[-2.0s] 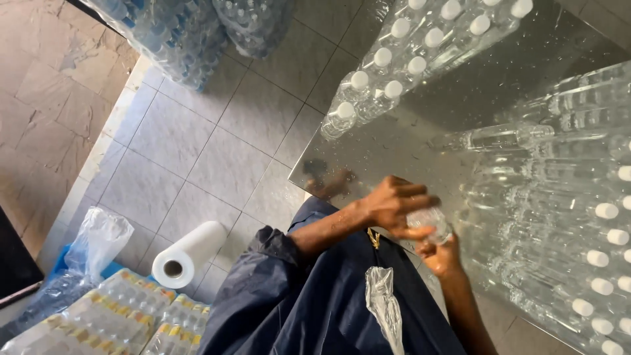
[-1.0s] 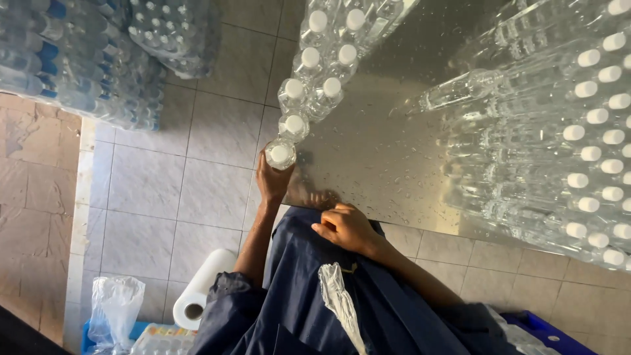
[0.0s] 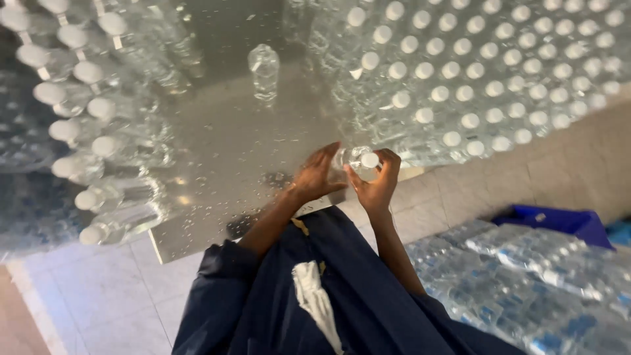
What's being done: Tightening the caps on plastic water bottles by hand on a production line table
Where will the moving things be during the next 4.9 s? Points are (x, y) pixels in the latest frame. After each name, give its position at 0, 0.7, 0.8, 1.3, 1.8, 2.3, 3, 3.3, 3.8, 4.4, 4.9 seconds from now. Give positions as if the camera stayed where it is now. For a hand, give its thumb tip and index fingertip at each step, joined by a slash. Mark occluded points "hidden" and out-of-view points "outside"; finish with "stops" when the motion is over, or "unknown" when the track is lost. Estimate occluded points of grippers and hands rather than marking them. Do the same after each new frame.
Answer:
clear water bottle with white cap: (355, 160) (232, 116) (233, 116) (235, 115) (245, 141) (239, 182) (296, 167) (302, 169) (277, 175) (149, 91) (151, 83)
left hand: (341, 183)/(334, 147) (251, 120)/(228, 117) (253, 119)/(229, 116) (256, 128)/(228, 107) (270, 151)/(249, 125) (220, 170)/(249, 150) (244, 169)/(261, 163) (249, 193)/(255, 159) (243, 195)/(236, 175) (235, 173)/(227, 156) (332, 117)/(323, 86)
right hand: (343, 166)/(373, 154) (302, 176)/(306, 159) (300, 178)/(305, 161) (290, 181)/(295, 165) (242, 141)/(249, 122) (259, 189)/(286, 174) (337, 142)/(346, 159) (361, 142)/(363, 153) (314, 139)/(326, 158) (124, 73)/(158, 68) (248, 168)/(247, 144)

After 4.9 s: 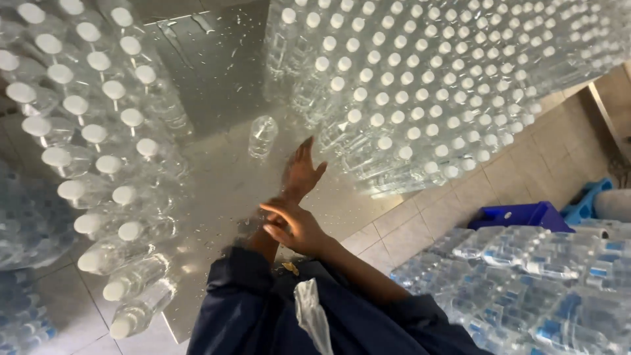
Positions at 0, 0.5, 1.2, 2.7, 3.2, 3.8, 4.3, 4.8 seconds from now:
clear water bottle with white cap: (335, 136) (319, 152) (232, 184) (232, 175) (228, 176) (235, 192) (246, 202) (286, 235)
left hand: (325, 164)/(312, 139) (322, 162)/(308, 150) (241, 192)/(223, 185) (239, 186)/(222, 178) (241, 188)/(217, 174) (254, 195)/(231, 179) (261, 205)/(240, 185) (236, 223)/(277, 211)
right hand: (267, 226)/(263, 205) (365, 215)/(359, 212) (288, 209)/(283, 206) (291, 224)/(286, 218) (294, 225)/(290, 216) (256, 179)/(233, 172) (258, 200)/(257, 176) (324, 247)/(339, 223)

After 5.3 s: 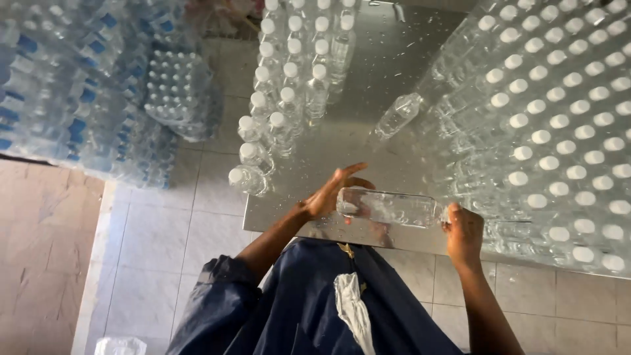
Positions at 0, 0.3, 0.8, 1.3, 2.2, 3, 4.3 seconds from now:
clear water bottle with white cap: (390, 208) (394, 191) (382, 182) (378, 197) (352, 154) (336, 66) (336, 66)
left hand: (347, 182)/(366, 166) (343, 184)/(357, 178) (359, 185)/(353, 169) (342, 180)/(350, 189) (329, 169)/(329, 152) (423, 158)/(422, 140) (348, 140)/(338, 126)
right hand: (447, 207)/(453, 222) (436, 179)/(436, 196) (423, 165)/(427, 182) (421, 185)/(427, 195) (389, 145)/(400, 172) (337, 93)/(349, 70) (411, 167)/(405, 167)

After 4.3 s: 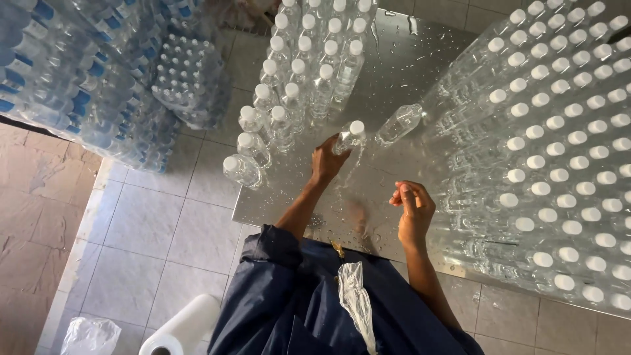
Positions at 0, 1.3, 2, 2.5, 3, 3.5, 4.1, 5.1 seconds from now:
clear water bottle with white cap: (347, 138) (385, 180) (365, 211) (365, 205) (375, 198) (393, 201) (360, 213) (329, 143)
left hand: (349, 150)/(341, 135) (367, 191)/(356, 162) (335, 177)/(346, 181) (345, 203)/(347, 188) (346, 204)/(353, 181) (338, 178)/(352, 184) (341, 168)/(357, 188) (323, 167)/(321, 151)
right hand: (405, 184)/(399, 184) (390, 160)/(409, 180) (406, 213)/(412, 227) (415, 187)/(412, 199) (416, 179)/(416, 193) (425, 201)/(426, 202) (383, 231)/(407, 218) (325, 118)/(344, 127)

